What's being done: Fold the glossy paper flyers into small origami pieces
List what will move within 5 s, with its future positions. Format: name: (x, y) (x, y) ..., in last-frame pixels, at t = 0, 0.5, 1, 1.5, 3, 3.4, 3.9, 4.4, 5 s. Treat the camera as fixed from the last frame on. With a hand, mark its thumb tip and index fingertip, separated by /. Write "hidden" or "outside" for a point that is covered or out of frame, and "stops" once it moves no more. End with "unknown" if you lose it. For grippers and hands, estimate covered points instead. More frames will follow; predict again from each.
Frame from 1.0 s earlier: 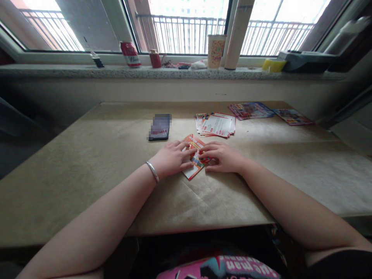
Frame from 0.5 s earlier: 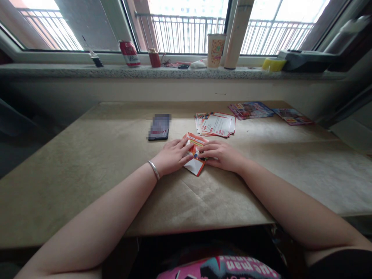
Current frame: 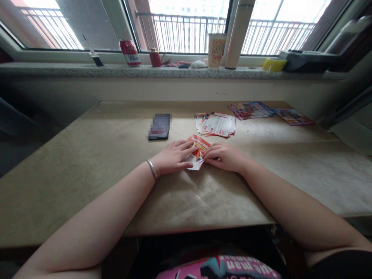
orange and blue glossy flyer: (196, 153) (199, 153) (200, 155) (201, 152) (201, 151) (201, 150) (203, 149) stops
left hand: (195, 165)/(198, 149) (196, 170)/(201, 151) (194, 162)/(200, 155) (192, 169)/(198, 154) (193, 150)/(195, 149) (194, 149)/(194, 147) (200, 154)/(198, 144) (201, 152)/(200, 146) (201, 153)/(203, 142)
right hand: (207, 161)/(202, 163) (209, 158)/(205, 159) (207, 166)/(203, 159) (211, 164)/(205, 162) (205, 152)/(203, 146) (203, 156)/(203, 145) stops

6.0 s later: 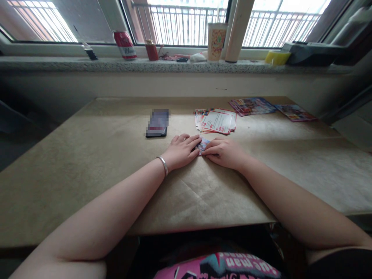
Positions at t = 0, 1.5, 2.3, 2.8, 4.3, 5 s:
left hand: (200, 150)/(202, 140) (194, 148)/(197, 148) (190, 153)/(199, 151) (190, 153)/(199, 150) (195, 154)/(199, 152) (180, 153)/(183, 155)
right hand: (207, 155)/(201, 156) (204, 152)/(200, 152) (211, 151)/(207, 152) (220, 152)/(216, 153) (212, 150)/(207, 151) (211, 150)/(207, 152)

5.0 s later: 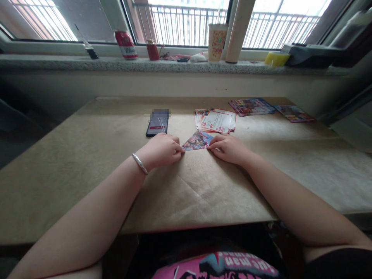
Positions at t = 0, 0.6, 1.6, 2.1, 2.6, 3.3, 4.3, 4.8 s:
left hand: (180, 153)/(183, 155) (174, 147)/(168, 154) (196, 149)/(191, 151) (201, 149)/(197, 150) (200, 148)/(194, 151) (190, 142)/(186, 144) (189, 141)/(184, 142) (192, 142)/(189, 143)
right hand: (211, 150)/(207, 151) (212, 150)/(207, 151) (208, 149)/(206, 149) (206, 149)/(204, 149) (209, 149)/(208, 149) (217, 145)/(217, 144) (220, 141)/(217, 142) (209, 144)/(209, 142)

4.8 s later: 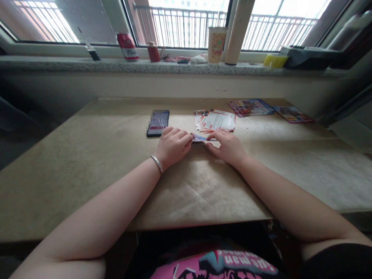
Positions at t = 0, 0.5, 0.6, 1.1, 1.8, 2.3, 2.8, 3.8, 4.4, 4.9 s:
orange and blue glossy flyer: (199, 139) (200, 143) (200, 143) (200, 142) (201, 141) (202, 143) (199, 148) (201, 145) (203, 147) (203, 149)
left hand: (192, 141)/(189, 142) (195, 145)/(194, 147) (193, 145)/(193, 147) (188, 146)/(188, 146) (175, 142)/(178, 143) (174, 140)/(176, 142) (189, 153)/(191, 144) (191, 156)/(194, 135) (192, 158)/(195, 150) (194, 154)/(197, 153)
right hand: (208, 143)/(208, 142) (204, 146)/(202, 149) (204, 147)/(202, 149) (208, 146)/(206, 149) (213, 146)/(211, 148) (216, 148)/(215, 150) (212, 154)/(210, 156) (210, 152)/(206, 138) (212, 150)/(208, 149) (210, 144)/(207, 152)

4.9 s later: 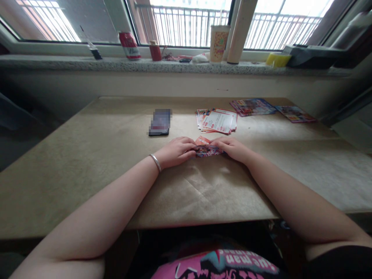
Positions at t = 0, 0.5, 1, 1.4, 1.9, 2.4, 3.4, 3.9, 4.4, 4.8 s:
orange and blue glossy flyer: (205, 148) (206, 156) (206, 158) (204, 157) (201, 144) (200, 141) (206, 141) (208, 140) (210, 138) (211, 138)
left hand: (196, 153)/(199, 152) (197, 153)/(200, 154) (197, 161)/(204, 149) (192, 155)/(196, 139) (188, 144)/(189, 140) (186, 143)/(187, 139) (196, 157)/(201, 150) (198, 156)/(204, 151) (195, 154)/(202, 149) (196, 155)/(205, 148)
right hand: (212, 143)/(209, 151) (213, 157)/(209, 158) (210, 158)/(202, 147) (212, 156)/(208, 159) (209, 155)/(205, 154) (210, 163)/(202, 151) (214, 149)/(218, 152) (211, 150)/(217, 152) (217, 144)/(222, 147) (217, 143)/(223, 145)

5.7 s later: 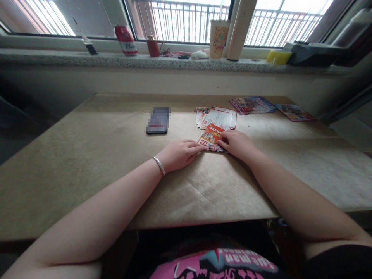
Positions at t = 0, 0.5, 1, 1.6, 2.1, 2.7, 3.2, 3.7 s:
left hand: (197, 154)/(206, 150) (196, 154)/(205, 150) (193, 154)/(201, 151) (194, 154)/(200, 151) (195, 155)/(204, 149) (197, 154)/(202, 150) (195, 151)/(198, 150) (195, 151)/(200, 147)
right hand: (218, 142)/(222, 143) (211, 145)/(215, 147) (212, 145)/(216, 147) (211, 142)/(215, 144) (209, 145)/(215, 147) stops

